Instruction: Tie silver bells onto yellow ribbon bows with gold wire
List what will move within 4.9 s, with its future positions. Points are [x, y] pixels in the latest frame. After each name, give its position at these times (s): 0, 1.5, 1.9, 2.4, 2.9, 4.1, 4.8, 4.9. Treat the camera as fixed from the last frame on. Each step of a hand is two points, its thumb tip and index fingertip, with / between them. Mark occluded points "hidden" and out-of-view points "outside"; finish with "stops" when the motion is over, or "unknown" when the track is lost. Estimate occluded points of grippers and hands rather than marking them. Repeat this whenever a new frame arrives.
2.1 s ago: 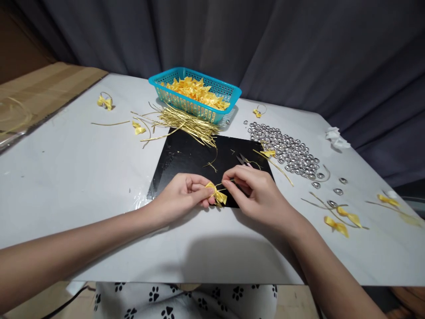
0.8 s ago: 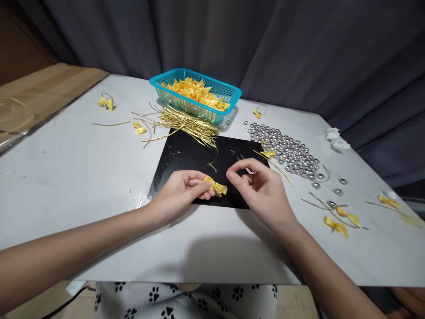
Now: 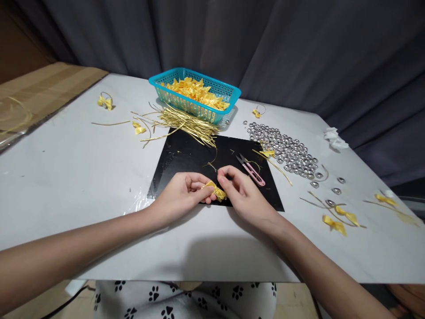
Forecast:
yellow ribbon bow: [216, 191] [212, 182] [215, 188] [215, 189] [213, 190] [218, 193] [216, 176] [215, 176]
gold wire strand: [216, 180] [216, 181] [218, 188] [220, 184] [218, 187] [256, 172] [210, 200] [211, 198]
left hand: [219, 188]/[218, 192] [218, 182]/[213, 187] [220, 184]/[217, 191] [218, 185]/[217, 192] [214, 188]/[214, 193] [217, 188]/[217, 197] [212, 172]/[212, 179] [213, 173]/[214, 180]
right hand: [216, 176]/[218, 182] [212, 191]/[218, 195] [215, 178]/[216, 181] [222, 170]/[221, 175] [223, 166]/[224, 171] [304, 130]/[312, 133] [218, 177]/[216, 183] [219, 175]/[217, 180]

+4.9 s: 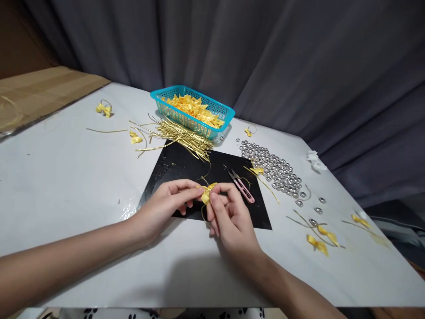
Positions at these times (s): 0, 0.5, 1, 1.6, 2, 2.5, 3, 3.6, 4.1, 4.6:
yellow ribbon bow: [208, 192] [209, 186] [208, 187] [206, 189] [196, 181] [197, 182] [212, 221] [213, 223] [216, 227] [208, 207]
gold wire strand: [203, 214] [208, 203] [206, 204] [205, 199] [203, 191] [205, 196] [208, 225] [213, 214] [216, 217] [214, 206]
left hand: [207, 189]/[206, 196] [205, 188]/[207, 192] [205, 189]/[207, 192] [207, 189]/[207, 197] [199, 181]/[198, 185] [201, 180]/[197, 185] [218, 218]/[209, 226] [219, 220]/[213, 227] [222, 223]/[214, 229] [217, 203]/[207, 208]
right hand: [212, 192]/[209, 196] [209, 192]/[216, 195] [209, 193]/[207, 197] [204, 198]/[202, 202] [205, 201]/[207, 210] [216, 200]/[212, 204] [209, 206]/[208, 210] [210, 202]/[211, 208] [210, 201]/[211, 208] [217, 201]/[217, 210]

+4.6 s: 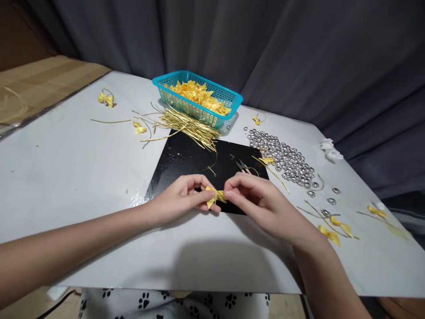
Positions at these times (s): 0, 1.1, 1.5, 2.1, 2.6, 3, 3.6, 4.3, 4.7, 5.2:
yellow ribbon bow: [215, 196] [211, 196] [211, 196] [216, 196] [215, 196] [218, 206] [217, 200] [217, 197] [209, 188] [210, 187]
gold wire strand: [222, 195] [215, 198] [214, 199] [225, 193] [225, 193] [222, 199] [218, 193] [217, 192] [213, 189] [213, 190]
left hand: [225, 192]/[215, 197] [221, 190]/[216, 197] [222, 191]/[216, 197] [219, 193]/[214, 196] [219, 191]/[214, 196] [227, 204]/[218, 207] [223, 197]/[216, 201] [222, 194]/[216, 197] [219, 187]/[213, 190] [217, 186]/[214, 189]
right hand: [225, 191]/[225, 200] [219, 204]/[215, 213] [218, 205]/[214, 213] [227, 190]/[229, 198] [233, 189]/[237, 195] [222, 191]/[222, 198] [217, 186]/[221, 192] [216, 183]/[219, 189] [218, 193]/[214, 195] [219, 194]/[212, 195]

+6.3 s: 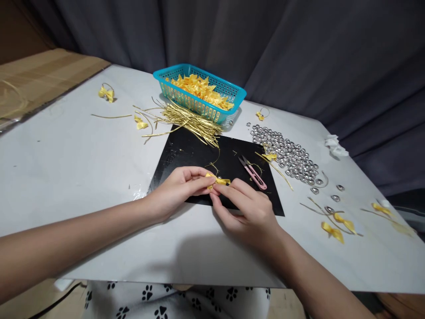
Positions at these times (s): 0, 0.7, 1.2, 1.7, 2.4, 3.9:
yellow ribbon bow: [216, 182] [218, 190] [219, 189] [217, 187] [217, 191] [219, 196]
gold wire strand: hidden [223, 196] [227, 197] [220, 194] [226, 196] [255, 179]
left hand: [221, 182]/[218, 182] [225, 185]/[220, 192] [224, 186]/[219, 192] [223, 184]/[220, 190] [217, 190]/[220, 192] [215, 194]/[218, 201]
right hand: [218, 193]/[212, 192] [216, 182]/[217, 184] [222, 172]/[221, 177] [218, 175]/[218, 180] [225, 169]/[229, 175] [303, 160]/[310, 147]

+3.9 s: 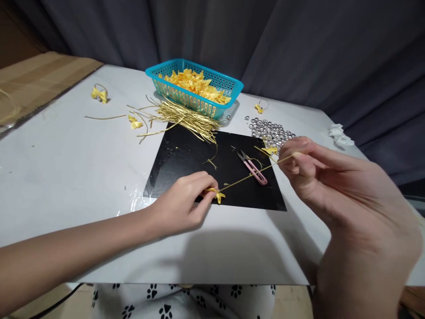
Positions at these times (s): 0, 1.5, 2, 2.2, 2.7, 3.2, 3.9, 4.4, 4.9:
yellow ribbon bow: [216, 194] [220, 199] [219, 201] [218, 201] [217, 202] [220, 200] [218, 179] stops
gold wire strand: [254, 175] [254, 173] [257, 175] [259, 175] [266, 175] [265, 179] [219, 199] [224, 193] [230, 193]
left hand: [213, 192]/[216, 199] [219, 196]/[215, 204] [215, 199]/[213, 207] [215, 199]/[212, 208] [214, 199]/[210, 206] [219, 196]/[211, 206] [214, 172]/[212, 184] [212, 171]/[210, 184] [216, 175]/[211, 187]
right hand: [304, 152]/[310, 138] [294, 147]/[301, 143] unknown

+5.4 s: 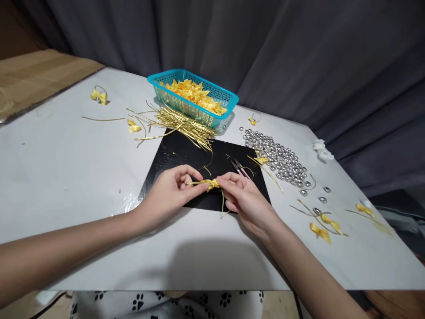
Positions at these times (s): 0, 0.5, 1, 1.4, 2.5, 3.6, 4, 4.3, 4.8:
yellow ribbon bow: [212, 184] [203, 179] [214, 182] [217, 181] [215, 184] [207, 190] [213, 189] [212, 190] [211, 192]
gold wire strand: [222, 198] [205, 201] [212, 207] [217, 207] [248, 183] [200, 205] [211, 200] [245, 187] [244, 185]
left hand: [211, 183]/[202, 182] [208, 179]/[203, 190] [213, 189]/[205, 199] [208, 181]/[203, 195] [209, 182]/[197, 196] [205, 173]/[203, 182] [213, 187]/[210, 190] [211, 187]/[207, 191] [208, 187]/[208, 190]
right hand: [214, 176]/[221, 184] [209, 179]/[211, 184] [216, 174]/[215, 184] [218, 174]/[218, 183] [314, 141]/[307, 151] [215, 185]/[214, 191] [226, 182]/[225, 187] [343, 167]/[330, 183] [349, 146]/[327, 169]

